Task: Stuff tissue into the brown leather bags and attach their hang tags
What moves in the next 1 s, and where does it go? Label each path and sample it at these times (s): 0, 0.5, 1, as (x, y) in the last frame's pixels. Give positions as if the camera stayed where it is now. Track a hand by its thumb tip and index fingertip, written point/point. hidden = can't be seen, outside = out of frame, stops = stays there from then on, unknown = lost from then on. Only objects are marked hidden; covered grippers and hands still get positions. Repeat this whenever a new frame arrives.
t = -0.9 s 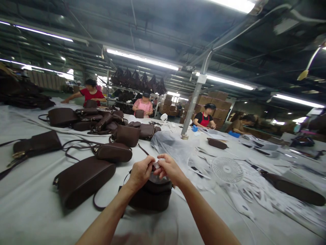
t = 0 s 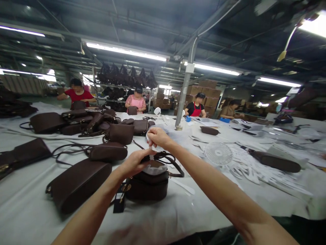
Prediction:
white tissue strip: (150, 145) (147, 146) (149, 153)
folded brown leather strap: (158, 156) (150, 153) (151, 153)
left hand: (149, 163)/(156, 155) (143, 153)/(145, 141) (147, 175)/(147, 176)
right hand: (149, 138)/(146, 139) (151, 159)/(153, 159) (149, 157)/(152, 160)

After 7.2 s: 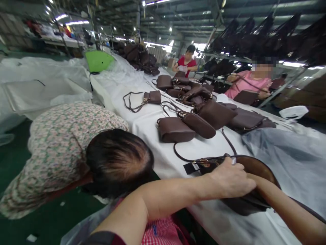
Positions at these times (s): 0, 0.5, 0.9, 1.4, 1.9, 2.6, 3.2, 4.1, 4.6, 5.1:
brown leather bag with hang tag: (247, 193) (247, 194) (254, 193) (265, 193) (268, 189) (259, 195) (270, 193) (273, 192) (280, 201) (270, 202)
left hand: (251, 184)/(245, 187) (245, 186)/(240, 194) (242, 187)/(240, 181) (244, 189)/(247, 183) (271, 172)/(285, 172) (262, 168)/(268, 173) (270, 161)/(256, 157) (309, 211)/(322, 217) (322, 216)/(312, 214) (300, 190)/(291, 190)

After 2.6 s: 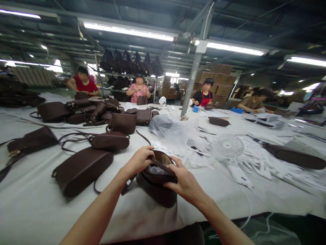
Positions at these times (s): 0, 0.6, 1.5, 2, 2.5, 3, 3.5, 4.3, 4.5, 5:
brown leather bag with hang tag: (158, 182) (160, 176) (162, 172) (164, 177) (164, 180) (165, 181) (163, 182) (166, 185) (171, 178) (171, 184)
left hand: (152, 159)/(156, 160) (148, 154)/(143, 156) (175, 169)/(179, 166) (178, 166)/(178, 167) (167, 160)/(165, 163) (167, 161)/(164, 164) (163, 160)/(160, 163) (156, 159)/(154, 162) (164, 165)/(160, 169) (157, 183)/(162, 171)
right hand: (167, 186)/(165, 170) (176, 172)/(175, 157) (185, 164)/(182, 165) (189, 169)/(190, 164) (173, 174)/(174, 171) (180, 173)/(179, 167) (171, 170)/(169, 167) (180, 171)/(182, 173) (187, 169)/(190, 171) (187, 173)/(187, 166)

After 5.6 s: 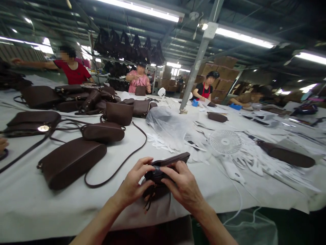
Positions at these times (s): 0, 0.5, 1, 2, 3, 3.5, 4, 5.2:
brown leather bag with hang tag: (160, 178) (157, 177) (162, 177) (166, 182) (170, 174) (172, 166) (172, 177) (165, 182)
left hand: (152, 182)/(155, 171) (151, 174)/(154, 173) (153, 171)/(158, 170) (163, 181)/(168, 174) unknown
right hand: (165, 178)/(159, 169) (156, 183)/(154, 180) (167, 176)/(163, 167) (167, 177)/(164, 179) (180, 173)/(173, 172) (174, 171)/(172, 167) (174, 177)/(173, 170) (172, 168)/(169, 160)

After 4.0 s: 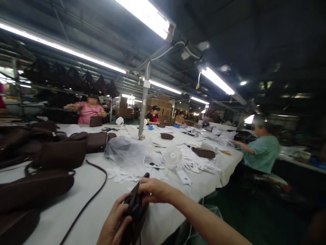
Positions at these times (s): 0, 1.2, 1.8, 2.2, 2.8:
brown leather bag with hang tag: (135, 211) (130, 221) (127, 222) (129, 217) (125, 218)
left hand: (127, 220)/(131, 215) (125, 217)/(130, 214) (122, 216)/(127, 212) (127, 222)/(128, 207) (122, 219)/(126, 200)
right hand: (137, 210)/(136, 202) (135, 200)/(131, 193) (130, 197)/(133, 195) (129, 201)/(130, 201) (129, 201)/(130, 202)

